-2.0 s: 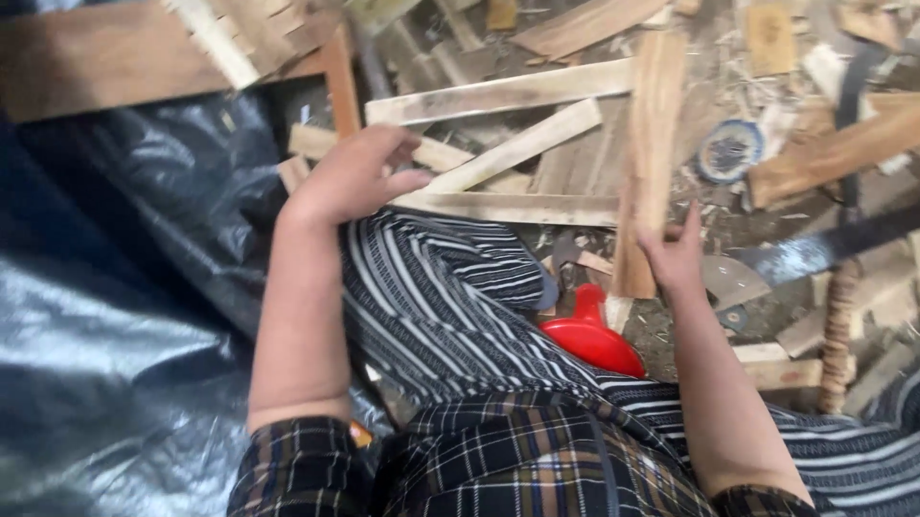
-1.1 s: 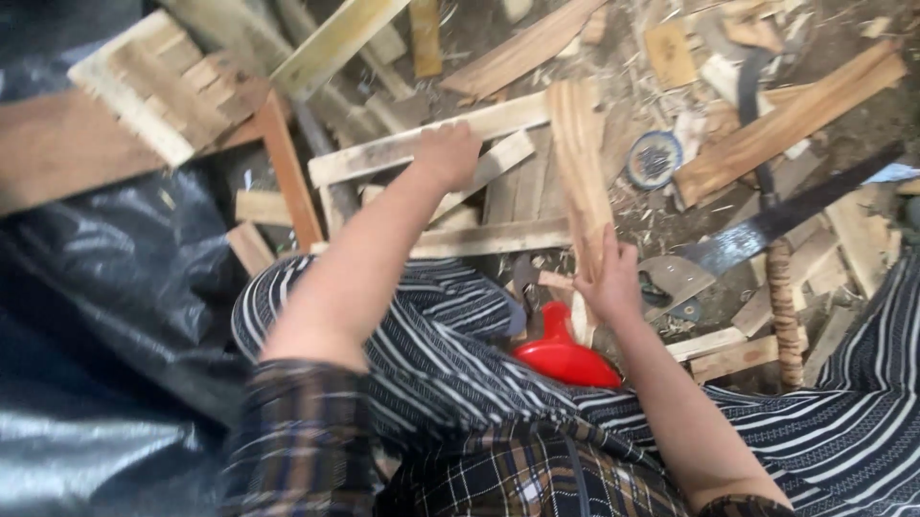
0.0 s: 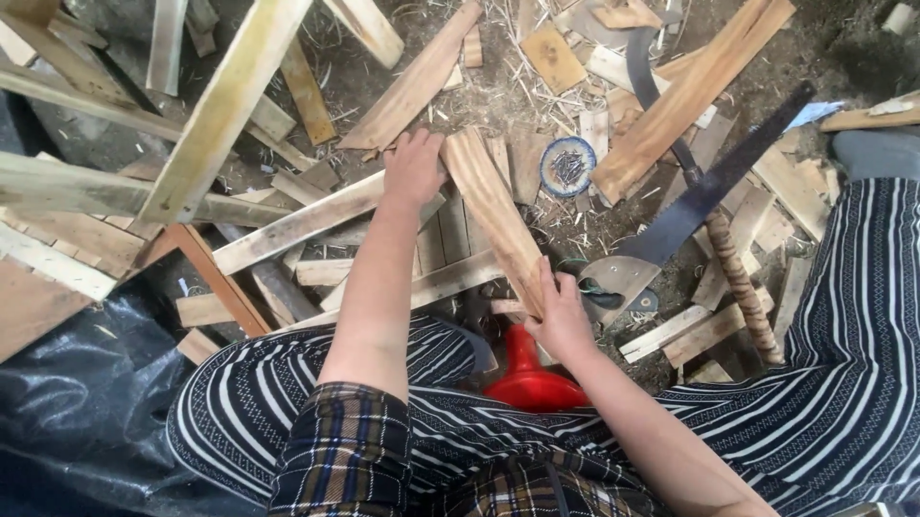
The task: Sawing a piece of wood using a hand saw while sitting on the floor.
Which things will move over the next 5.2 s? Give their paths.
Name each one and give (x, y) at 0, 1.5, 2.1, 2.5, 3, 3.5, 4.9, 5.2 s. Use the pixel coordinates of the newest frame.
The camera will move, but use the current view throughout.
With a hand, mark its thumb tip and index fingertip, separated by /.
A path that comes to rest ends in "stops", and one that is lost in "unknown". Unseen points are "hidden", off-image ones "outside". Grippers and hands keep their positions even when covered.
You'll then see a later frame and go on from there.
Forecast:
wide light-brown wooden plank: (497, 223) (503, 229) (499, 229) (502, 228) (502, 229) (513, 239) stops
left hand: (440, 175)/(438, 142) (446, 173)/(456, 138) (456, 163)/(457, 138) (457, 163)/(459, 135) (458, 163)/(459, 132) (463, 163)/(451, 153) (498, 188)/(463, 141) (498, 188)/(464, 142)
right hand: (527, 321)/(544, 259) (522, 328)/(543, 267) (520, 326)/(542, 267) (519, 327)/(542, 268) (519, 326)/(543, 268) (522, 302)/(548, 260) (584, 161)/(582, 156) (583, 161)/(584, 157)

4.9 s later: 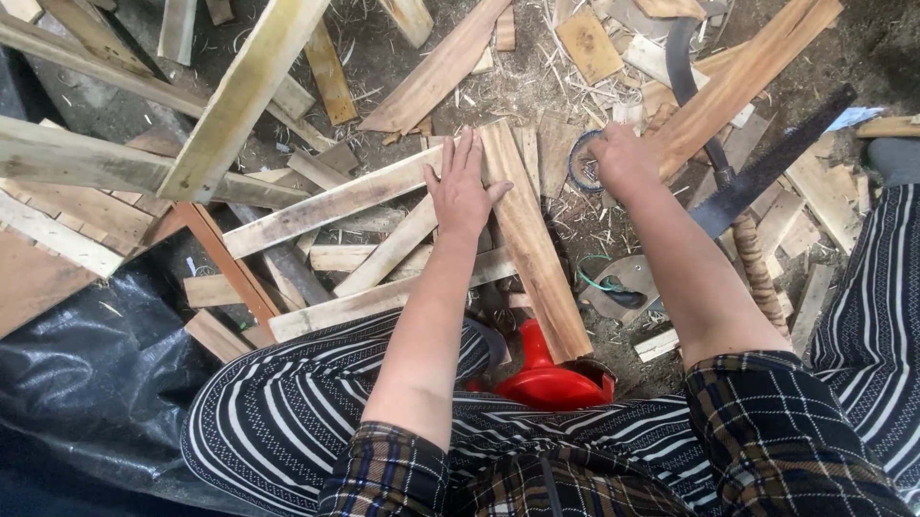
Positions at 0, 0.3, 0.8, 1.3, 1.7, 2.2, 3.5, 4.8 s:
hand saw with dark blade: (729, 201) (729, 201) (729, 201) (729, 201) (729, 201) (729, 201) (715, 205) (866, 106)
left hand: (513, 187)/(479, 139) (513, 187)/(479, 140) (514, 189)/(482, 153) (514, 185)/(484, 161) (513, 186)/(488, 147) (510, 183)/(488, 150) (508, 184)/(479, 145) (500, 177)/(475, 142)
right hand: (600, 161)/(597, 155) (598, 160)/(600, 156) (540, 143)/(537, 139) (490, 143)/(491, 131) (482, 136)/(483, 123) (470, 141)/(468, 138) (667, 234)/(700, 246) unknown

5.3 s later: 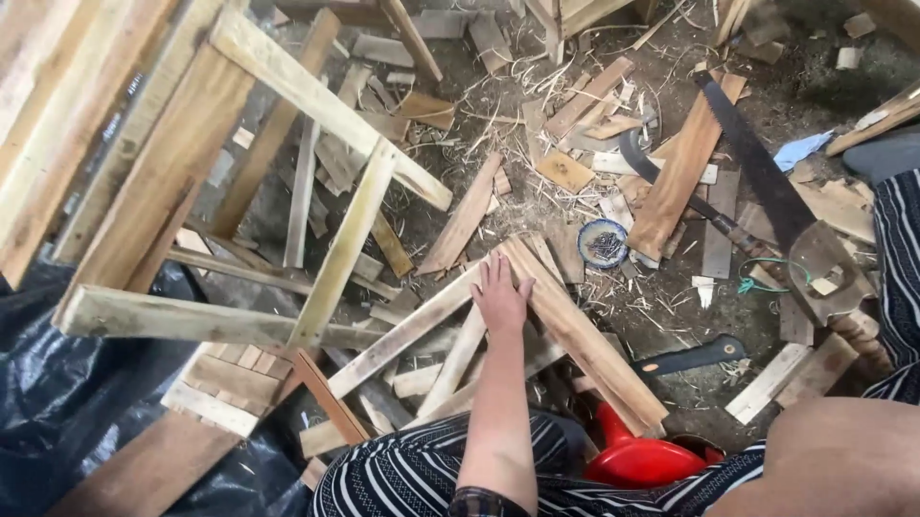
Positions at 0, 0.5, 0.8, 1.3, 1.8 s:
hammer with dark handle: (687, 358) (687, 358) (687, 358) (687, 358) (673, 377)
left hand: (533, 280)/(506, 258) (522, 274)/(498, 251) (520, 280)/(492, 256) stops

